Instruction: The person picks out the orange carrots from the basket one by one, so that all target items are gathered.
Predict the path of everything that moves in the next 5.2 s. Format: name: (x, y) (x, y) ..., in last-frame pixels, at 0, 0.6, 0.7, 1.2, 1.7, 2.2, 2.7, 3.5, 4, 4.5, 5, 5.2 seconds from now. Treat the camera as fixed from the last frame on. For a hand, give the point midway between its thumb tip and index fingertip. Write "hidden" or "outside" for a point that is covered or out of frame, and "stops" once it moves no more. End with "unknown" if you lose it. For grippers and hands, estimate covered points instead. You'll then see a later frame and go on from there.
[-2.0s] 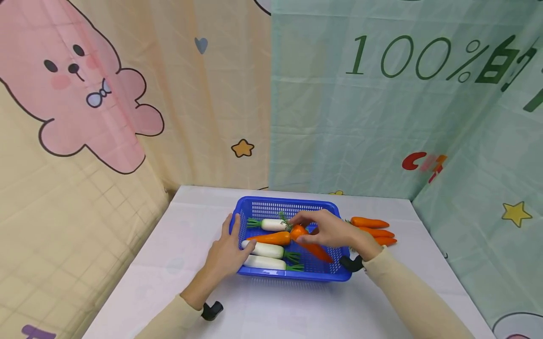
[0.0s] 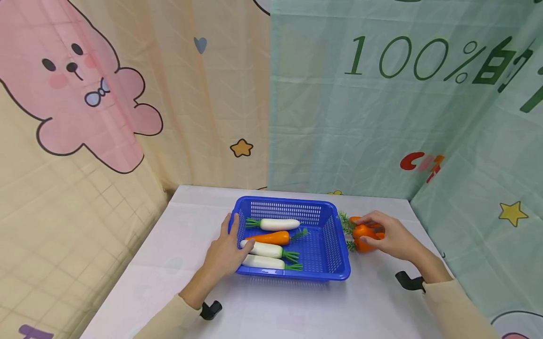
orange toy carrot with green leaves: (369, 240) (373, 245) (374, 248) (379, 255) (378, 258) (378, 258) (380, 261) stops
right hand: (358, 233) (367, 247) (367, 250) (366, 258) (366, 261) (368, 261) (367, 262) (341, 240) (305, 235) (282, 234) (275, 239) (274, 243)

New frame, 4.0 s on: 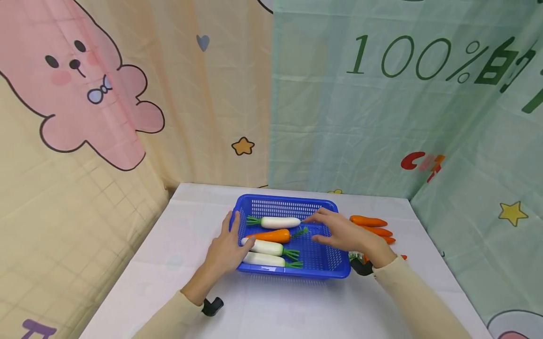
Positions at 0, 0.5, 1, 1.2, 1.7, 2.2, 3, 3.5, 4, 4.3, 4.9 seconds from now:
orange toy carrot with green leaves: (272, 235) (272, 235) (272, 235) (271, 236) (272, 236) (273, 234) (289, 224) (301, 219) (312, 217) (321, 209) (343, 198)
right hand: (306, 234) (282, 232) (276, 237) (275, 241) (275, 240) (278, 236) (291, 224) (307, 216) (324, 208) (334, 199) (353, 183)

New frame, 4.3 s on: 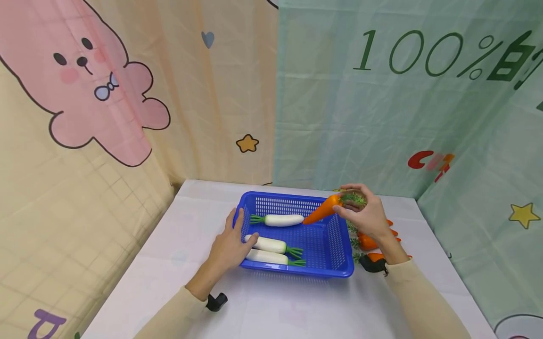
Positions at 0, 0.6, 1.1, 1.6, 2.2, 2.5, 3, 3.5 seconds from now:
orange toy carrot with green leaves: (325, 208) (347, 197) (358, 195) (365, 193) (366, 200) (366, 202) (366, 207) (365, 209)
right hand: (338, 197) (358, 182) (366, 183) (365, 184) (359, 198) (357, 202) (355, 207) (355, 208)

